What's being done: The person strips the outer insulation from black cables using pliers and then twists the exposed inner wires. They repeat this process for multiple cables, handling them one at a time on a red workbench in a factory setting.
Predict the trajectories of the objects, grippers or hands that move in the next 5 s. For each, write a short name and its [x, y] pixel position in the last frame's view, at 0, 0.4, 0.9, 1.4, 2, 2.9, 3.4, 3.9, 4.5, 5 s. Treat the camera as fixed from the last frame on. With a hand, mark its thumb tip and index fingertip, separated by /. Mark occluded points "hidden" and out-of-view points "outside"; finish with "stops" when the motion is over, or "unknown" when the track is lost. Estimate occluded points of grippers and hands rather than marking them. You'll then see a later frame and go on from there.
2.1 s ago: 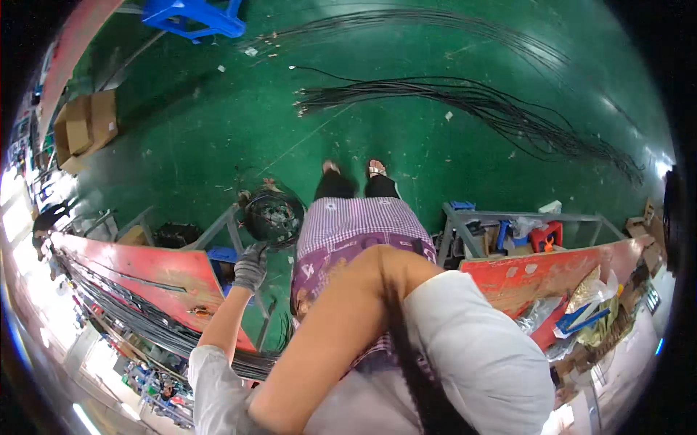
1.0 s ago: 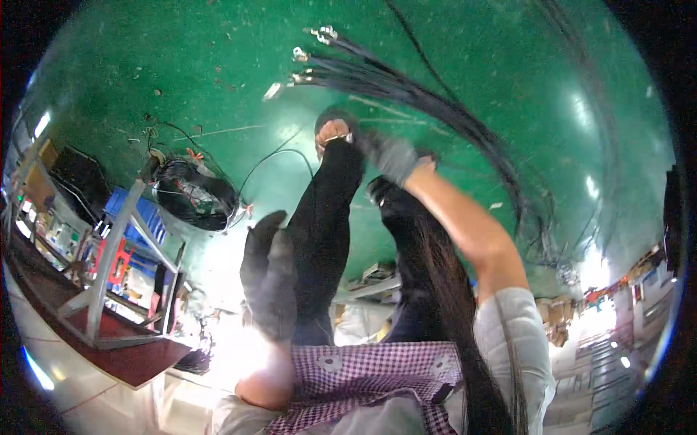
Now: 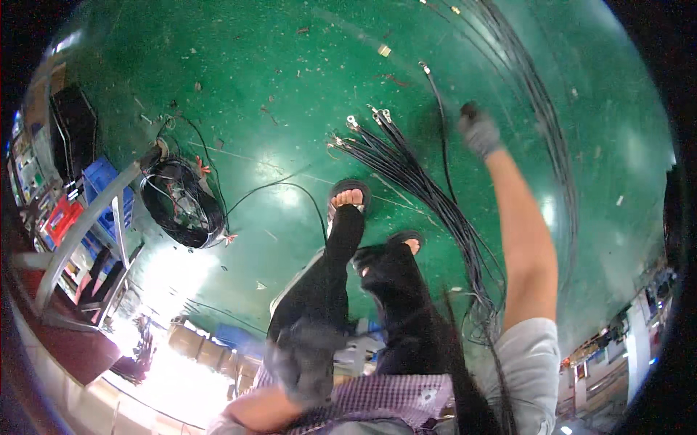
thin cable with metal rod and brass fitting: [386, 51] outside hidden hidden hidden hidden hidden hidden hidden hidden
black cable with ring terminal: [327, 343] [287, 369] hidden hidden hidden hidden hidden hidden hidden hidden
left hand: [312, 345]/[313, 328] [294, 377]/[291, 365] unknown
right hand: [444, 118]/[446, 110] outside unknown

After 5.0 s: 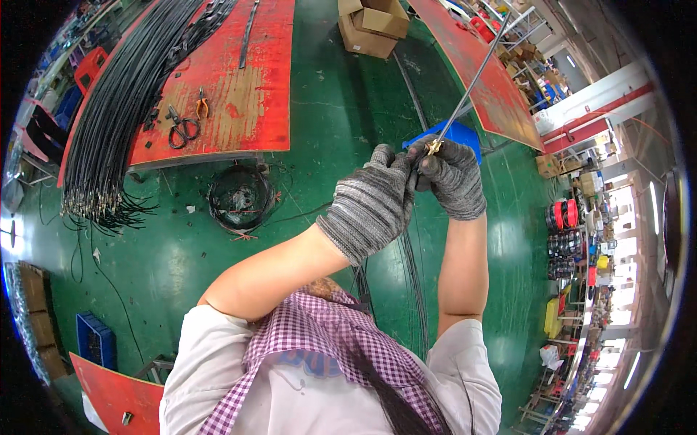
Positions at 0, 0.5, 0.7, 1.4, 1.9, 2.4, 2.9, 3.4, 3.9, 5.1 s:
thin cable with metal rod and brass fitting: [435, 146] [403, 148] [366, 139] [218, 130] [231, 136] [244, 142] hidden hidden hidden [132, 150]
black cable with ring terminal: [416, 165] [382, 171] [352, 160] hidden hidden hidden hidden hidden hidden hidden
black-handled scissors: [181, 128] [181, 128] [181, 128] [181, 128] [187, 147] [206, 127] stops
bunch of flat black sleeves: [202, 27] [202, 27] [202, 27] [202, 27] [202, 27] [202, 27] [210, 30] [202, 36] [192, 32] [192, 53]
left hand: [403, 181]/[405, 159] [385, 174]/[389, 174] [351, 164]/[363, 155] [221, 135]/[227, 133] [237, 162]/[243, 156] [240, 151]/[244, 147] [202, 140]/[213, 135] [196, 130]/[206, 126] [206, 131]/[216, 129] [135, 146]/[140, 148]
right hand: [420, 160]/[412, 149] [387, 166]/[384, 158] [352, 155]/[348, 146] [193, 90]/[199, 80] [182, 130]/[183, 113] [185, 80]/[189, 71] [194, 33]/[193, 29] [186, 41]/[189, 37] [177, 57]/[184, 50] [180, 63]/[185, 63]

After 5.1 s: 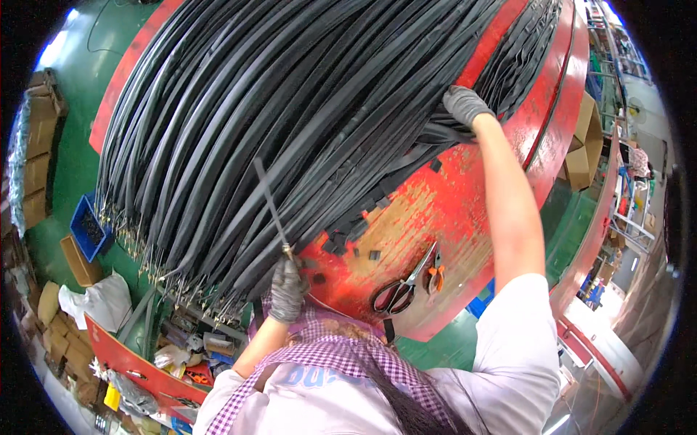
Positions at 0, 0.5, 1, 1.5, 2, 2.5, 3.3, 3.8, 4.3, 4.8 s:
thin cable with metal rod and brass fitting: [286, 249] [282, 253] [280, 251] [281, 247] [270, 243] [264, 245] [268, 238] [315, 284] [339, 305] [402, 334]
black-handled scissors: [400, 290] [400, 290] [400, 290] [400, 290] [400, 290] [400, 290] [400, 290] [400, 290] [406, 264] [376, 264]
bunch of flat black sleeves: [474, 109] [469, 122] [477, 168] [466, 181] [451, 207] [475, 232] [485, 275] [450, 203] [449, 178] [449, 178]
left hand: [299, 264]/[305, 265] [290, 262]/[291, 261] [287, 259]/[288, 256] [288, 258]/[289, 255] [277, 251]/[283, 250] [273, 252]/[276, 250] [278, 245]/[279, 244] [318, 298]/[318, 287] [341, 313]/[343, 312] [396, 342]/[393, 347]
right hand: [446, 100]/[449, 100] [427, 155]/[433, 128] [464, 192]/[460, 176] [398, 165]/[406, 151] [369, 209]/[376, 200] [438, 265]/[434, 257] [350, 303]/[354, 282] [411, 230]/[431, 218] [399, 281]/[411, 267] [416, 286]/[439, 277]

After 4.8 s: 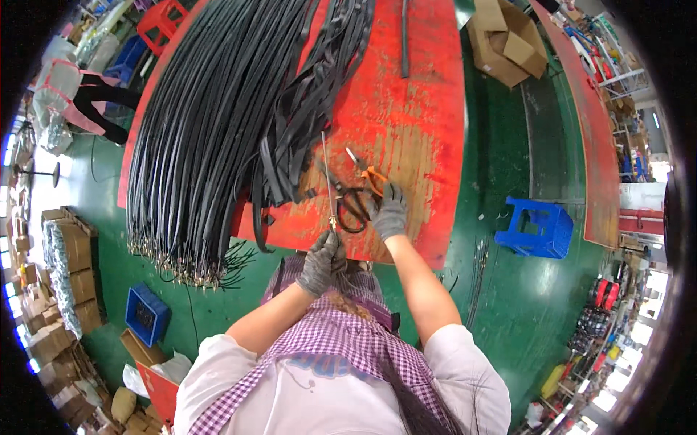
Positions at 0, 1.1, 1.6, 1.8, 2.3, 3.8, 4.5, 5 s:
thin cable with metal rod and brass fitting: [332, 223] [389, 227] [385, 247] [336, 227] [317, 211] [384, 230] [365, 223] [317, 276]
black cable with ring terminal: hidden [387, 275] [385, 333] [371, 308] hidden [389, 310] [368, 299] [370, 298]
orange-handled pliers: [368, 174] [327, 165] stops
pull wire with green loop: hidden [385, 136] [385, 136] [385, 136] [336, 194] [401, 273] [379, 242] [360, 234]
left hand: [331, 233]/[336, 243] [386, 237]/[393, 239] [388, 254]/[389, 263] [344, 237]/[346, 245] [317, 219]/[320, 226] [385, 239]/[387, 244] [364, 232]/[364, 237] [311, 282]/[314, 287]
right hand: [369, 203]/[385, 184] [376, 305]/[371, 303] [424, 270]/[425, 266] [386, 185]/[393, 186] [371, 200]/[372, 206] [393, 258]/[395, 252] [405, 234]/[394, 223] [367, 230]/[365, 219]

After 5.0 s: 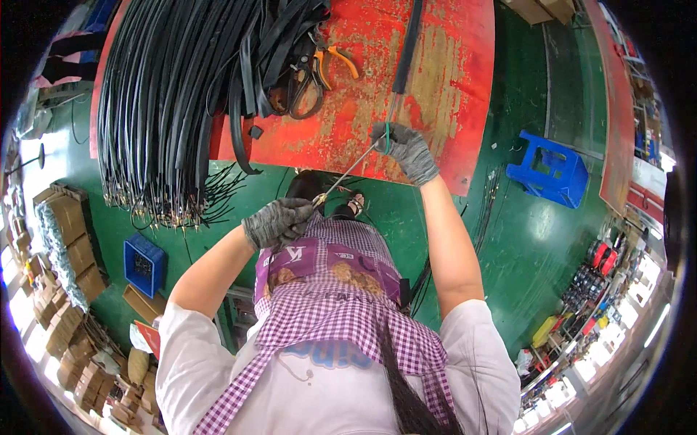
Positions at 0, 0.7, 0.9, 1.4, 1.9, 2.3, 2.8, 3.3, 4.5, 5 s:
thin cable with metal rod and brass fitting: [319, 200] [396, 160] [407, 169] [415, 204] [435, 244] [429, 228] [429, 209] [406, 216] [406, 203] [401, 235]
black cable with ring terminal: [386, 228] [390, 226] [405, 230] [397, 255] [395, 292] [400, 263] [406, 222] [370, 261] [375, 244] [365, 276]
pull wire with green loop: [388, 136] [405, 143] [423, 150] [449, 270] [449, 328] [448, 305] [451, 283] [448, 266] [450, 220] [442, 205]
left hand: [311, 208]/[316, 213] [381, 167]/[382, 169] [387, 171]/[389, 171] [388, 204]/[394, 197] [404, 246]/[406, 242] [394, 238]/[401, 234] [401, 230]/[402, 223] [388, 188]/[383, 181] [408, 215]/[405, 202] [409, 76]/[402, 78]
right hand: [383, 141]/[380, 127] [379, 171]/[386, 157] [389, 180]/[397, 164] [436, 209]/[422, 199] [422, 254]/[421, 231] [405, 240]/[405, 228] [411, 223]/[405, 209] [400, 232]/[386, 233] [389, 229]/[396, 220] [398, 252]/[385, 257]

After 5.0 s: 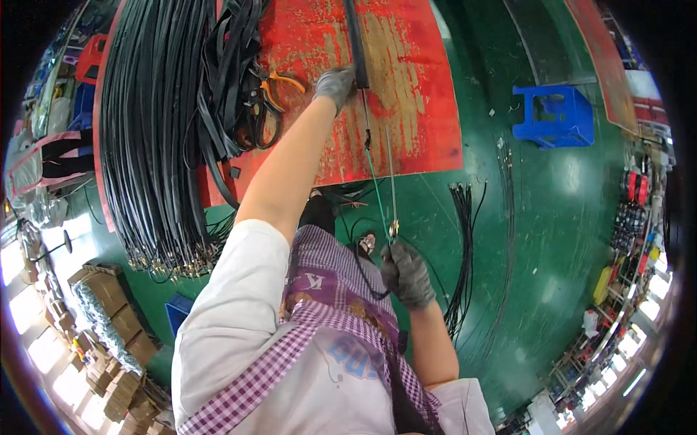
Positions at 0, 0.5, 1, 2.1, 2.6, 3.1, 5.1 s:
thin cable with metal rod and brass fitting: [394, 228] [397, 232] [372, 173] [379, 162] [379, 164] [367, 161] [363, 148]
black cable with ring terminal: [367, 281] [366, 279] [363, 229] [362, 198] [360, 194] [362, 214] [365, 143]
long black sleeve tube: [356, 46] [339, 34] [339, 31] [332, 12] [328, 6] [325, 9] [321, 15]
pull wire with green loop: [374, 174] [362, 178] [346, 145] [363, 115] [361, 114] [355, 122] [351, 85]
left hand: [357, 71]/[354, 75] [346, 40]/[353, 48] [350, 41]/[353, 55] [349, 27]/[344, 48] [350, 24]/[344, 45] [347, 30]/[343, 52] [351, 38]/[352, 56]
right hand: [394, 247]/[386, 256] [391, 259]/[391, 256] [373, 185]/[368, 198] [376, 179]/[377, 183] [374, 183]/[376, 185] [365, 174]/[363, 183] [349, 95]/[347, 102]

